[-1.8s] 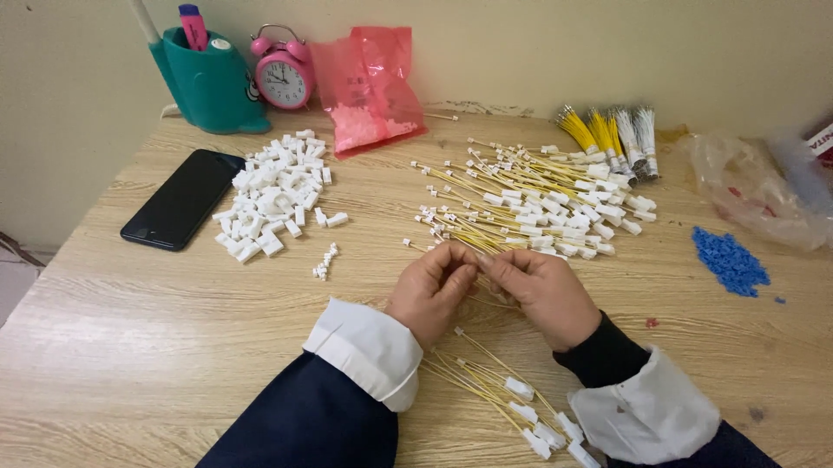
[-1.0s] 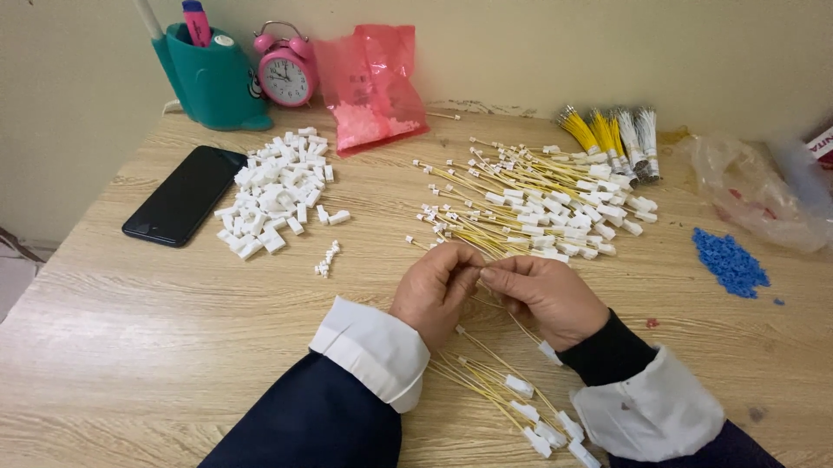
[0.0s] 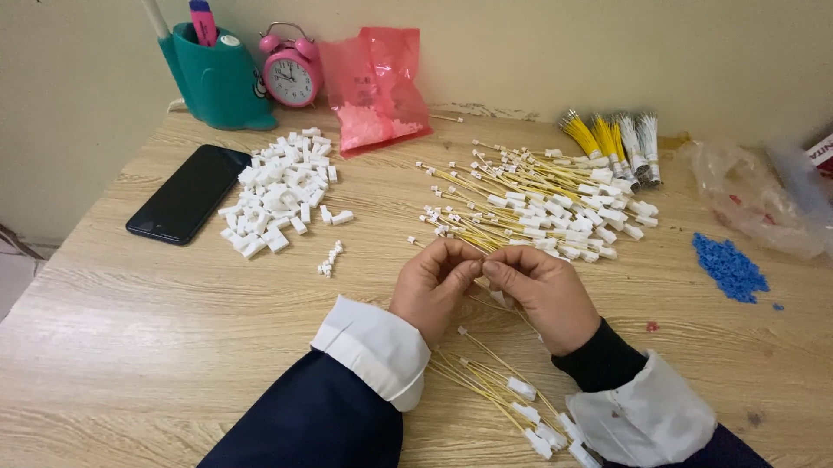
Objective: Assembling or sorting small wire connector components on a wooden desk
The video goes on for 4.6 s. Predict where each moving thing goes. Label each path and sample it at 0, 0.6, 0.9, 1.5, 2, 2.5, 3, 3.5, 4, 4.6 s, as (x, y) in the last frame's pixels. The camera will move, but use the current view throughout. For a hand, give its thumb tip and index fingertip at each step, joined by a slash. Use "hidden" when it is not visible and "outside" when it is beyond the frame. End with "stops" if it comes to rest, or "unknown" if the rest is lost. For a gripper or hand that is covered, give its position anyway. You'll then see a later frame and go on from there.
yellow wire with white connectors: (515, 309) (506, 331) (505, 333) (504, 334) (510, 320) (507, 289) (510, 279) (518, 279) stops
left hand: (480, 263)/(481, 254) (482, 268)/(486, 260) (483, 270)/(485, 264) (480, 272)/(484, 269) (471, 262)/(476, 255) (469, 257)/(471, 251) (466, 260)/(459, 244) stops

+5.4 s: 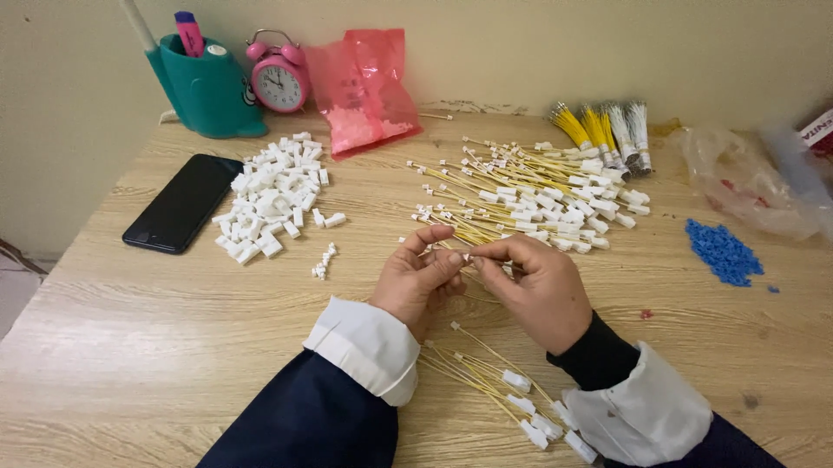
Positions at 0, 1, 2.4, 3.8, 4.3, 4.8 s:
yellow wire with white connectors: (508, 363) (518, 325) (513, 282) (513, 288) (513, 291) (504, 278)
left hand: (460, 257)/(449, 233) (463, 258)/(474, 255) (454, 262)/(457, 252) (458, 267)/(463, 257) (457, 269)/(462, 258) (457, 262)/(461, 251)
right hand: (480, 258)/(471, 250) (495, 308)/(507, 306) (664, 325)/(649, 318) (651, 314)/(650, 313) (644, 320)/(644, 319) (489, 278)/(479, 274)

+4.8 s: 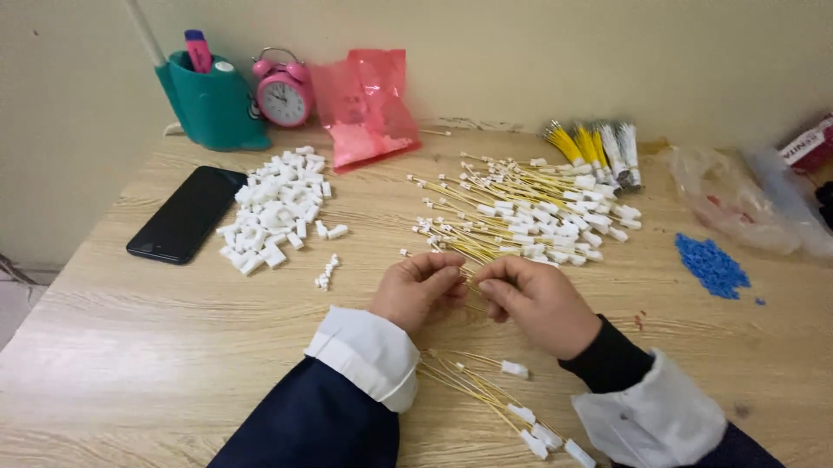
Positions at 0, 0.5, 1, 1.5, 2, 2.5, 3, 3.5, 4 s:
yellow wire with white connectors: (475, 356) (475, 356) (475, 356) (475, 356) (475, 356) (475, 356) (475, 356) (481, 353) (497, 286)
left hand: (455, 271)/(458, 260) (457, 268)/(454, 252) (457, 271)/(454, 254) (455, 269)/(453, 253) (461, 269)/(459, 251) (459, 270)/(456, 249) (458, 268)/(459, 246) (449, 261)/(448, 243) (446, 248)/(466, 260)
right hand: (486, 286)/(477, 282) (466, 264)/(461, 260) (463, 269)/(461, 264) (467, 270)/(461, 261) (470, 268)/(462, 256) (469, 270)/(463, 259) (473, 268)/(459, 258) (493, 361)/(497, 349) (571, 310)/(574, 313)

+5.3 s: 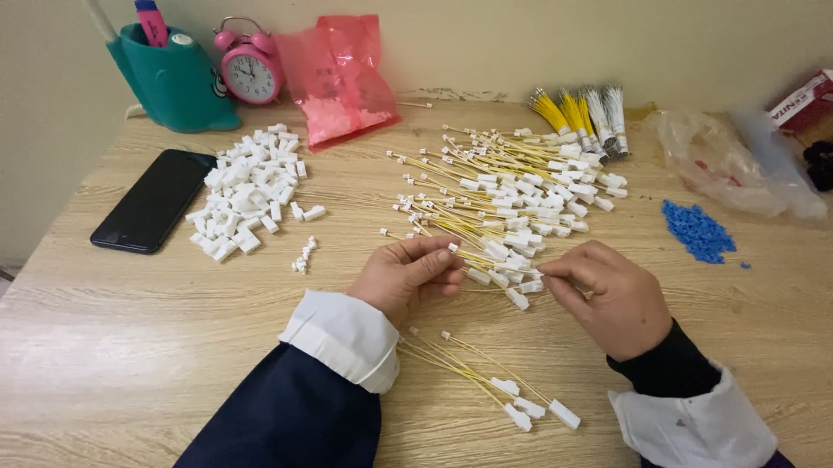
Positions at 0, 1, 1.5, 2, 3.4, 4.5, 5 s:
left hand: (449, 253)/(456, 243) (432, 251)/(435, 242) (436, 254)/(439, 245) (440, 253)/(442, 245) (445, 258)/(449, 250) stops
right hand: (551, 275)/(540, 267) (629, 296)/(630, 293) (640, 291)/(640, 293) (607, 255)/(609, 247) (569, 238)/(571, 237) (466, 235)/(459, 233) (458, 245)/(448, 234)

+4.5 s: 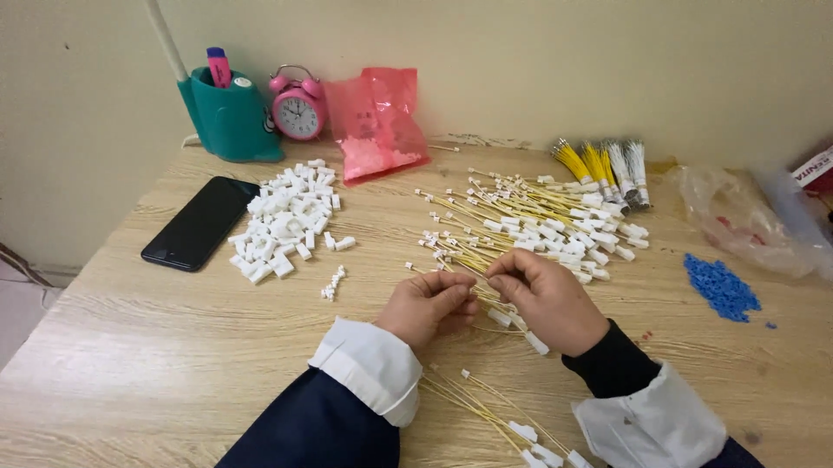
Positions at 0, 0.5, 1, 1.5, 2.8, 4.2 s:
yellow wire with white connectors: (502, 311) (501, 309) (501, 304) (499, 294) stops
left hand: (468, 291)/(473, 283) (471, 291)/(475, 288) (476, 297)/(478, 296) (469, 287)/(472, 285) (466, 287)/(462, 267) (464, 289)/(455, 264)
right hand: (493, 278)/(486, 276) (485, 287)/(476, 275) (480, 291)/(474, 277) (477, 285)/(469, 277) (478, 289)/(476, 281) (475, 287)/(467, 282)

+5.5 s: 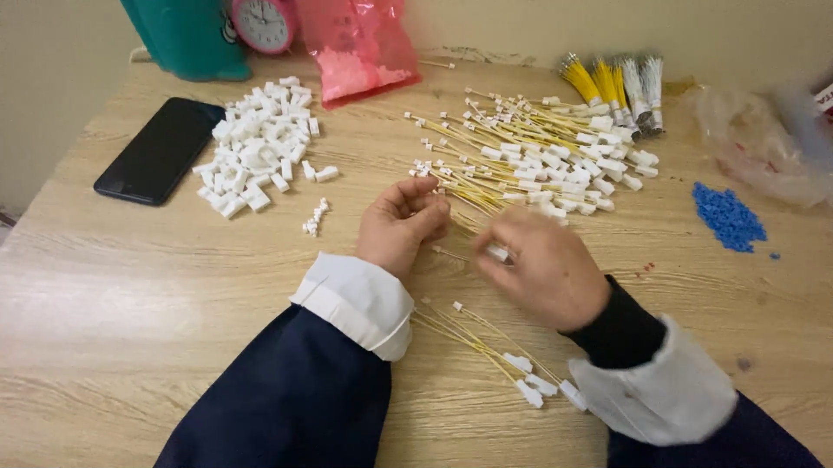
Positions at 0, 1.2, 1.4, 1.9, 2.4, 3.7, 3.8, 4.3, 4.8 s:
yellow wire with white connectors: (518, 346) (507, 244) (498, 238) (497, 239) (498, 239) (504, 243) (503, 245) (499, 242) (496, 242)
left hand: (448, 208)/(436, 184) (475, 238)/(473, 226) (451, 217)/(451, 202) (442, 210)/(444, 199) (447, 208)/(448, 197) (471, 222)/(474, 216) (472, 222)/(474, 218) (465, 222)/(471, 222) (465, 226)/(470, 224)
right hand: (480, 268)/(479, 254) (517, 245)/(517, 237) (638, 218)/(633, 205) (641, 276)/(642, 271) (642, 262)/(649, 264) (472, 215)/(474, 207) (470, 218)/(472, 208) (476, 214)/(462, 208) (478, 215)/(460, 212)

